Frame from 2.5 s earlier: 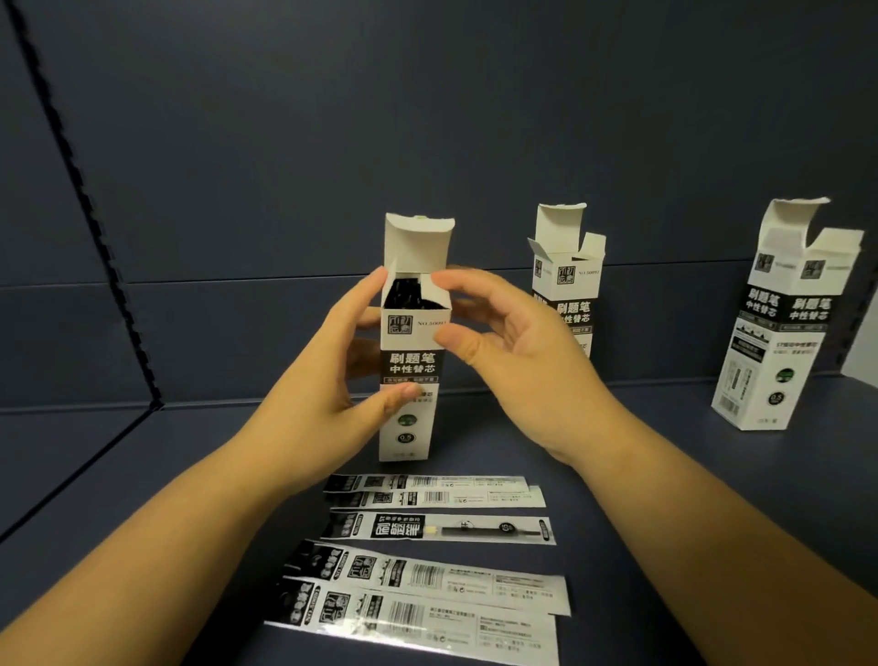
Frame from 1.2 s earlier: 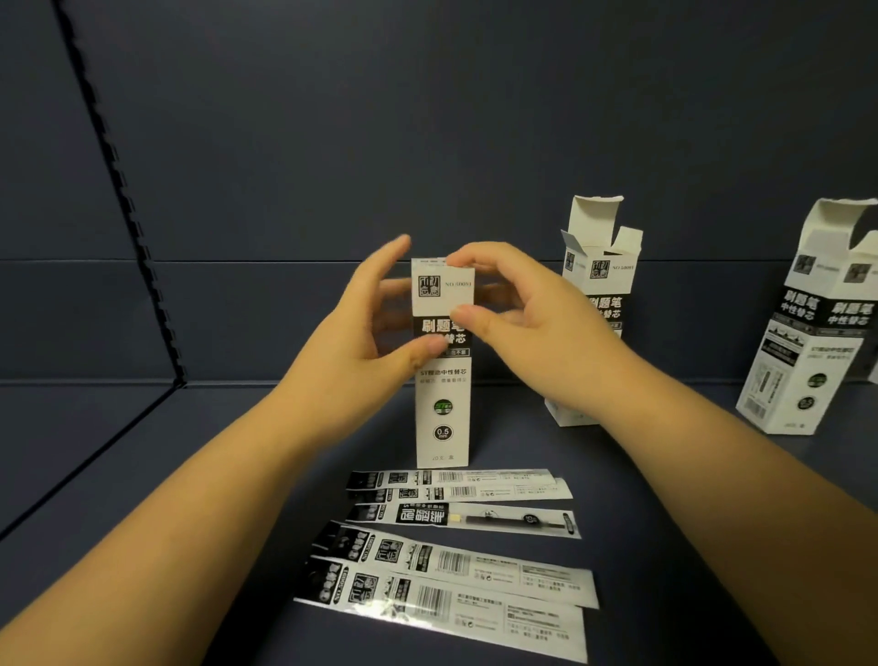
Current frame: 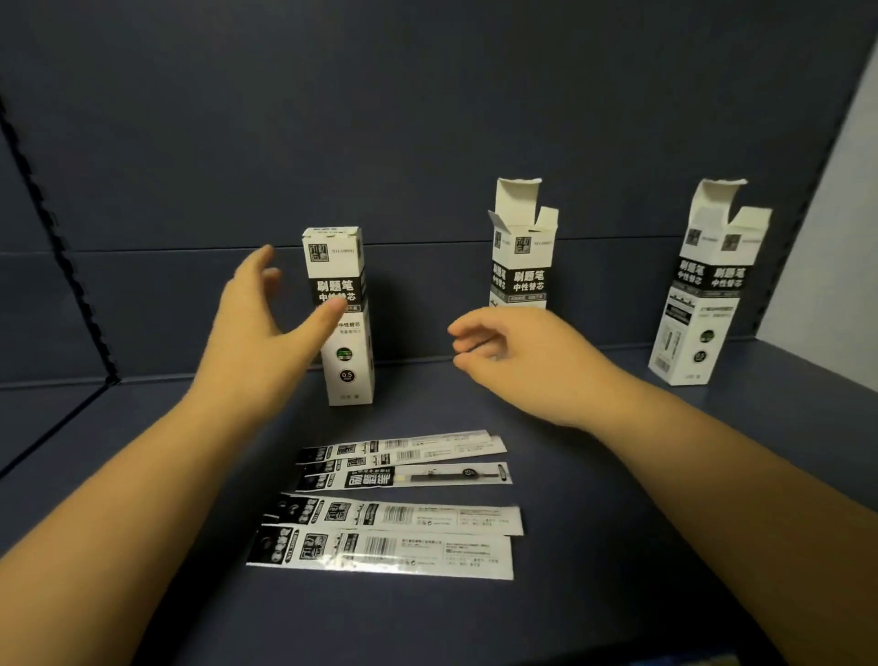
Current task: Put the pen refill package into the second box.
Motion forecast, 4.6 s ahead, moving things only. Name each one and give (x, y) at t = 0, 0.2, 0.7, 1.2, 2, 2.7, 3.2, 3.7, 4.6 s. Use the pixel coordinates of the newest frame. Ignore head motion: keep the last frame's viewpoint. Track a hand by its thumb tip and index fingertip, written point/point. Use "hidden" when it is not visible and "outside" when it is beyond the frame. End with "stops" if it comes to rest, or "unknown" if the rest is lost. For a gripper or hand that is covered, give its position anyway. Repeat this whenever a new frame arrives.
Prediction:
white and black pen refill box: (521, 282) (521, 282) (521, 282) (524, 302) (339, 282) (270, 326) (254, 340) (260, 334) (289, 350)
pair of pen refill packages: (402, 449) (402, 449) (402, 449) (402, 449) (402, 449) (390, 432) (427, 329) (439, 319) (438, 274)
left hand: (338, 301)/(268, 242) (313, 270)/(270, 230) (522, 409)/(480, 320) (556, 316)/(464, 255) (360, 314)/(324, 224) (294, 371)/(267, 299) (273, 373)/(246, 302) (278, 377)/(256, 306) (300, 397)/(302, 329)
right hand: (459, 355)/(444, 329) (538, 355)/(529, 320) (711, 471)/(716, 418) (709, 440)/(699, 394) (499, 411)/(484, 379) (416, 434)/(402, 438) (424, 353)/(418, 355) (421, 321)/(408, 320) (393, 286)/(383, 285)

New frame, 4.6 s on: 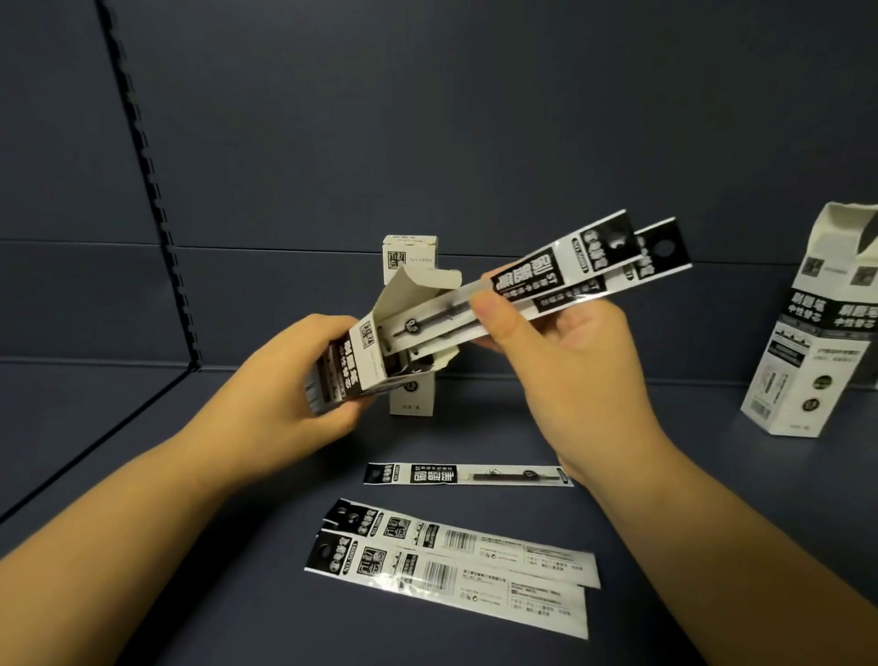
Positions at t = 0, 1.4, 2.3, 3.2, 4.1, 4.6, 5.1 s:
white and black pen refill box: (364, 356) (367, 355) (359, 343) (350, 336) (358, 340) (356, 346) (365, 355)
pair of pen refill packages: (528, 290) (417, 352) hidden hidden hidden hidden hidden
pair of pen refill packages: (461, 542) (461, 542) (466, 480) (480, 416) (519, 327) (538, 297) (558, 277)
left hand: (368, 404)/(377, 335) (372, 399)/(379, 334) (363, 384)/(358, 311) (359, 377)/(346, 306) (362, 385)/(358, 313) (367, 392)/(365, 321) (380, 403)/(383, 335)
right hand: (479, 299)/(468, 297) (428, 346)/(426, 342) (462, 496)/(452, 476) (476, 422)/(470, 436) (515, 325)/(499, 327) (538, 290)/(518, 289) (546, 277)/(531, 279)

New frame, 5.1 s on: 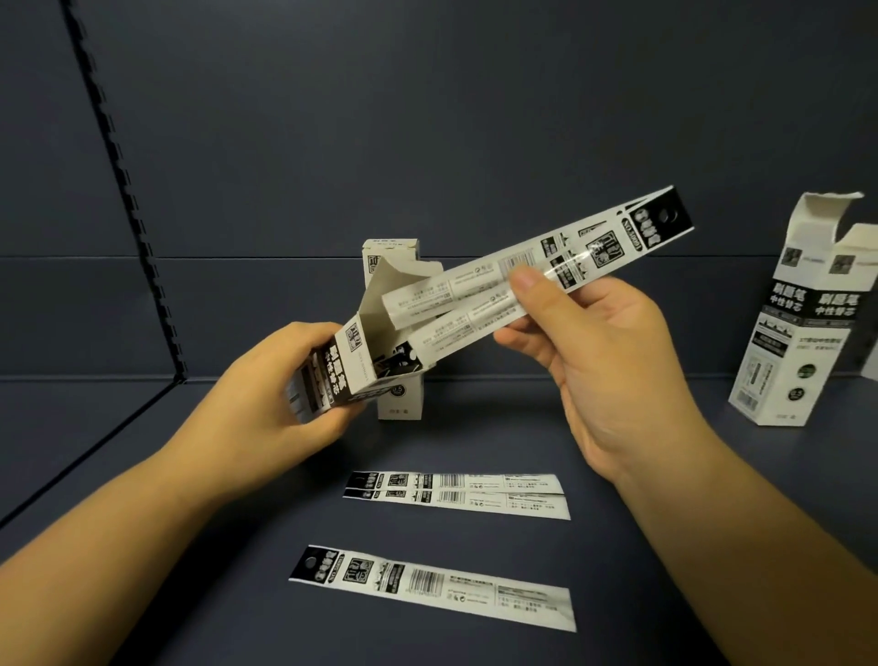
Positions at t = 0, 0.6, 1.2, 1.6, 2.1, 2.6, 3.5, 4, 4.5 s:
white and black pen refill box: (346, 361) (353, 368) (355, 369) (356, 368) (360, 373) (361, 364) (373, 367) (343, 351) (345, 350)
pair of pen refill packages: (535, 276) (543, 276) (544, 272) (515, 291) (463, 340) (448, 340) (421, 364) hidden hidden
small bunch of pen refill packages: (434, 586) (434, 586) (434, 586) (434, 586) (434, 586) (434, 586) (434, 586) (434, 586) (446, 507)
left hand: (363, 409)/(364, 340) (365, 415)/(372, 344) (367, 415)/(377, 348) (369, 414)/(375, 344) (371, 414)/(379, 344) (371, 408)/(377, 339) (378, 414)/(383, 343) (352, 399)/(343, 325) (352, 394)/(339, 320)
right hand: (523, 276)/(508, 279) (500, 285)/(499, 282) (508, 281)/(501, 285) (480, 296)/(469, 298) (407, 364)/(410, 337) (452, 318)/(451, 315) (426, 361)/(413, 358) (426, 521)/(431, 441) (452, 516)/(437, 480)

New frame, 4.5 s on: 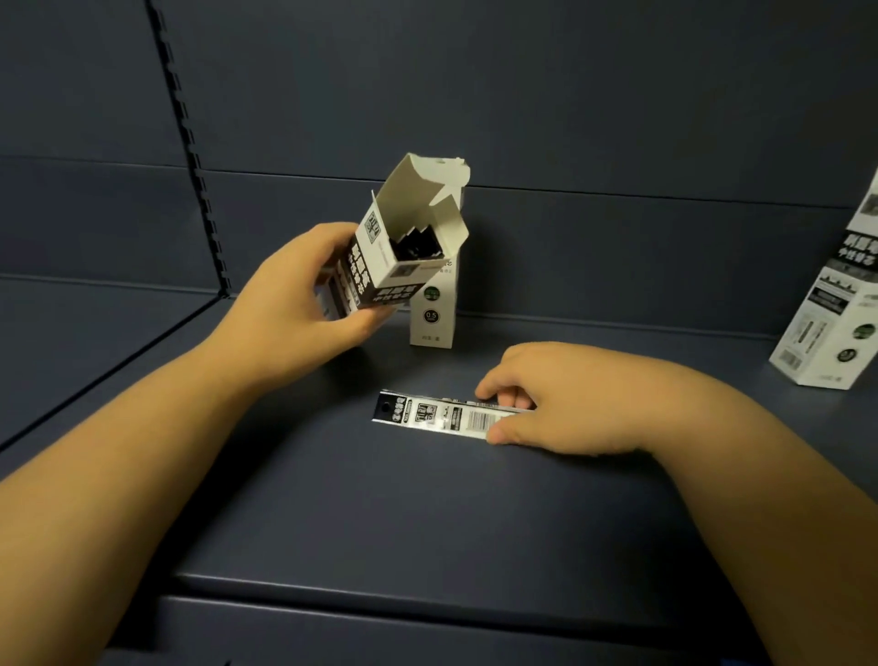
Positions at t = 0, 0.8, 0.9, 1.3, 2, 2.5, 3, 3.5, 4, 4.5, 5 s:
white and black pen refill box: (387, 264) (372, 254) (374, 256) (381, 251) (393, 263) (406, 273) (425, 279) (432, 257) (437, 256) (432, 265) (377, 264)
small bunch of pen refill packages: (473, 420) (536, 296) (546, 279) (559, 257) (570, 242) (633, 160) (629, 162) (532, 182) (493, 216) (474, 230) hidden
left hand: (390, 308)/(383, 232) (383, 296)/(366, 219) (385, 299)/(368, 221) (390, 302)/(378, 224) (391, 314)/(391, 241) (407, 328)/(415, 252) (414, 333)/(430, 235) (425, 318)/(436, 219) (431, 318)/(444, 213) (437, 312)/(438, 226) (384, 304)/(378, 239)
right hand: (478, 429)/(465, 399) (506, 323)/(499, 313) (514, 300)/(506, 292) (526, 272)/(519, 264) (534, 250)/(526, 242) (584, 169)/(609, 121) (510, 226)/(547, 183) (478, 212)/(469, 194) (497, 200)/(489, 212) (492, 204)/(464, 223) (533, 239)/(514, 229)

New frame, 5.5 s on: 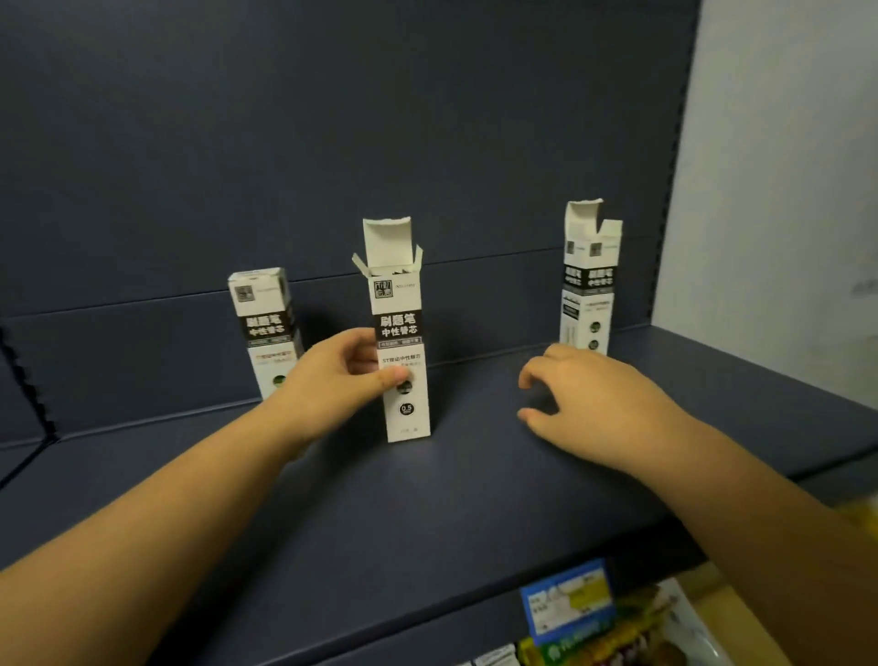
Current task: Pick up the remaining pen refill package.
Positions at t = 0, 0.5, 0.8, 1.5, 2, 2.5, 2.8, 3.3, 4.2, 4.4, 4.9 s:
white and black pen refill box: (399, 349) (429, 322) stops
left hand: (402, 377)/(398, 346) (439, 389)/(398, 349) (411, 417)/(381, 385) outside unknown
right hand: (515, 406)/(515, 380) (560, 432)/(568, 411) (496, 425)/(503, 386) outside/(177, 593) unknown

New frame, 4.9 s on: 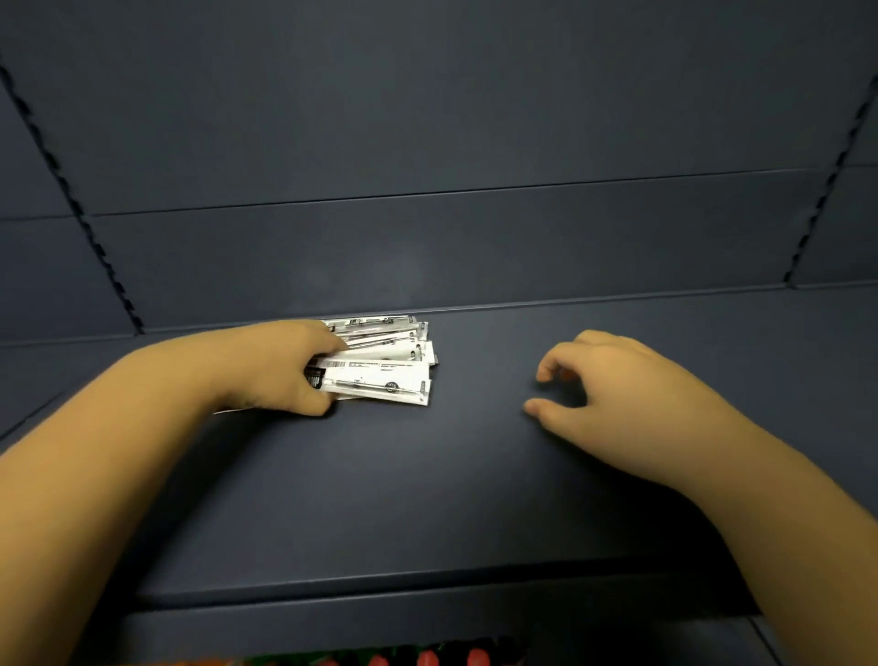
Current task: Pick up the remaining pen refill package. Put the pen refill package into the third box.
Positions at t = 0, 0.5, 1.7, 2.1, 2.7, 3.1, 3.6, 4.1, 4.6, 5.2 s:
thick bundle of pen refill packages: (343, 373) (344, 377) (354, 289) (640, 329) outside hidden hidden outside outside outside
left hand: (331, 402)/(330, 381) (333, 406)/(353, 341) (416, 284)/(363, 313) (727, 338)/(658, 357) outside unknown
right hand: (523, 396)/(532, 380) (512, 413)/(529, 394) (623, 429)/(641, 409) outside unknown

